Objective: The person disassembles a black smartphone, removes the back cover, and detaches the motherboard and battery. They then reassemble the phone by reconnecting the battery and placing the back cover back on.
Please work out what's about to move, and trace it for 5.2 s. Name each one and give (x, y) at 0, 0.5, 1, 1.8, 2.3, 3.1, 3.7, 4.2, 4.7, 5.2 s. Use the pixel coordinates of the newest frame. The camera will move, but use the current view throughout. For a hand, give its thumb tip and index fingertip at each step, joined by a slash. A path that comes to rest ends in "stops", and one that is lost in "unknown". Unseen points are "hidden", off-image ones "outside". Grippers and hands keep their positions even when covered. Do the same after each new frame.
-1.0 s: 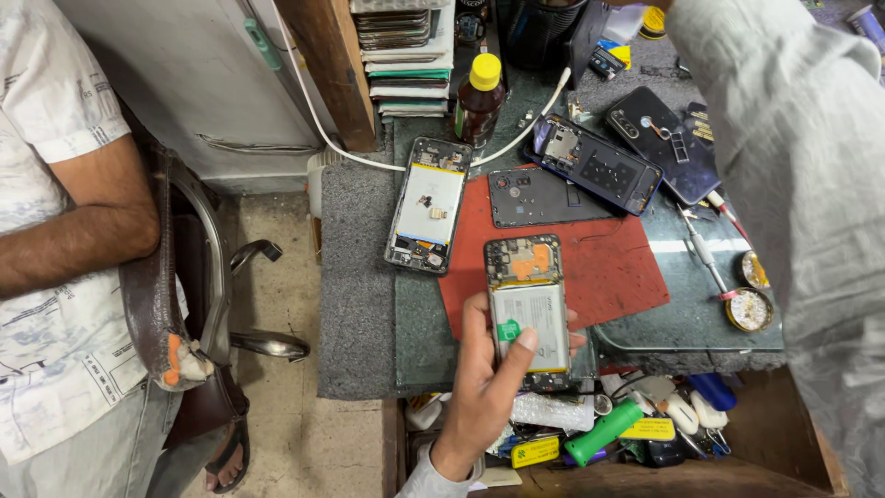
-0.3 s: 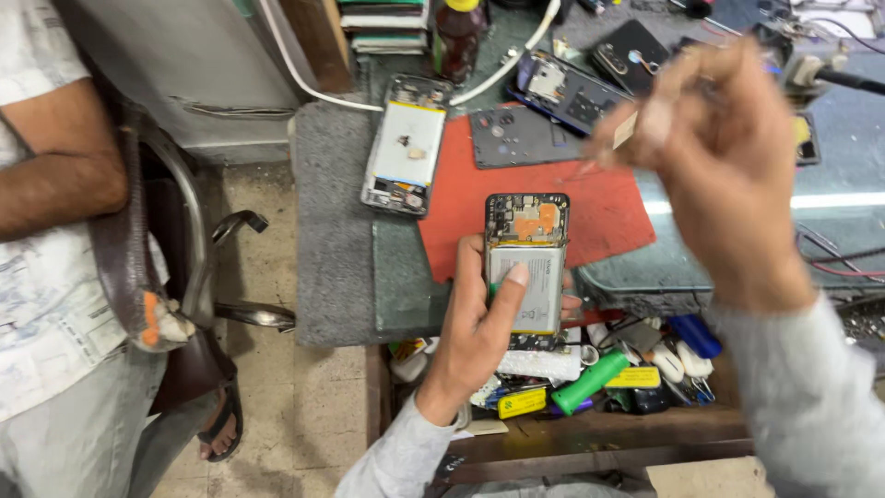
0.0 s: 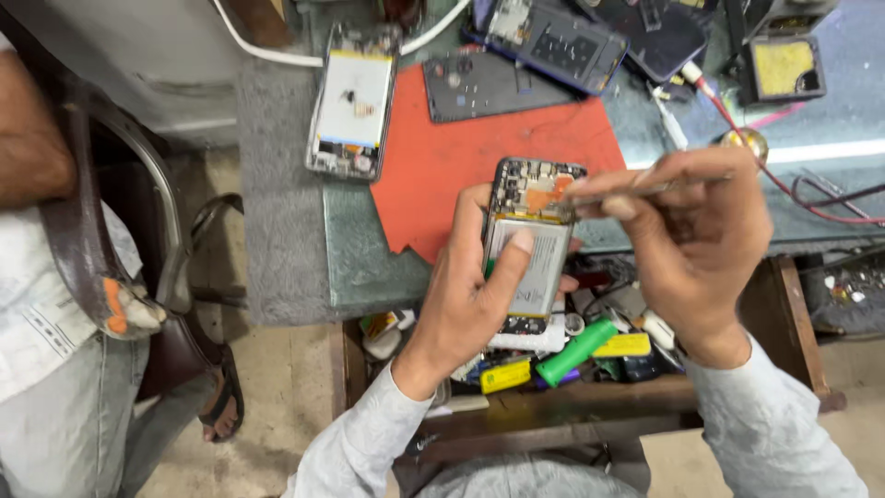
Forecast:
metal tweezers: (639, 192) (614, 225) (609, 218) (630, 198) (609, 245) (583, 248) (616, 215) (619, 209) (631, 209) (615, 252)
left hand: (519, 235)/(520, 206) (528, 225)/(520, 199) (531, 232)/(520, 216) (538, 230)/(529, 217) (524, 229)/(519, 216) (509, 230)/(507, 206) (525, 237)/(524, 217) (532, 245)/(532, 219) (530, 238)/(532, 215) (509, 222)/(507, 201)
right hand: (618, 193)/(655, 182) (607, 211)/(617, 205) (599, 219)/(609, 206) (601, 211)/(616, 202) (600, 227)/(598, 224) (575, 239)/(561, 240) (594, 222)/(602, 207) (599, 221)/(608, 211) (612, 219)/(623, 201) (600, 225)/(598, 226)

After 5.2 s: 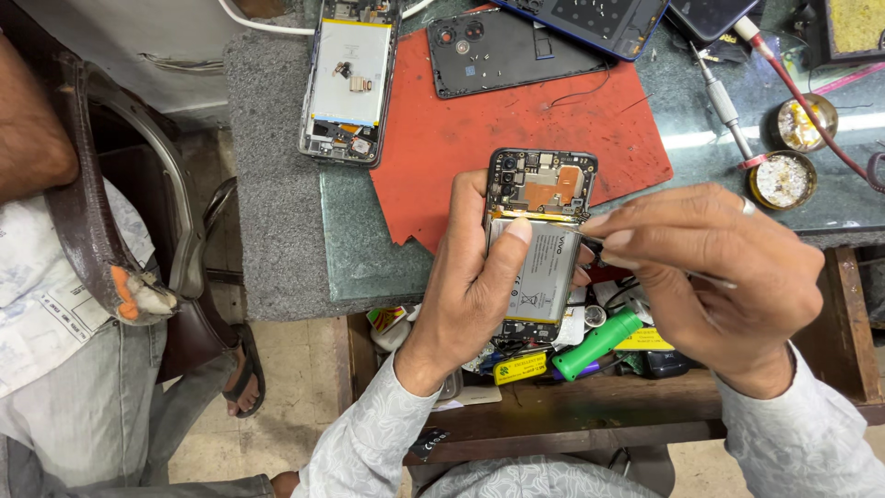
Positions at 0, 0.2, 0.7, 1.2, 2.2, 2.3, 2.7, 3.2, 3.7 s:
metal tweezers: (650, 260) (634, 270) (643, 263) (638, 260) (637, 291) (625, 292) (601, 288) (591, 285) (615, 274)
left hand: (520, 220)/(518, 193) (514, 220)/(517, 199) (520, 219)/(516, 197) (514, 210)/(519, 200) (541, 225)/(526, 206) (541, 226)/(526, 205) (552, 251)/(524, 202) (552, 246)/(532, 202) (542, 224)/(528, 210)
right hand: (632, 226)/(630, 229) (630, 230)/(612, 235) (638, 222)/(628, 226) (627, 220)/(624, 224) (576, 219)/(585, 207) (571, 223)/(596, 210) (569, 218)/(607, 230) (578, 219)/(606, 220) (580, 208)/(615, 193)

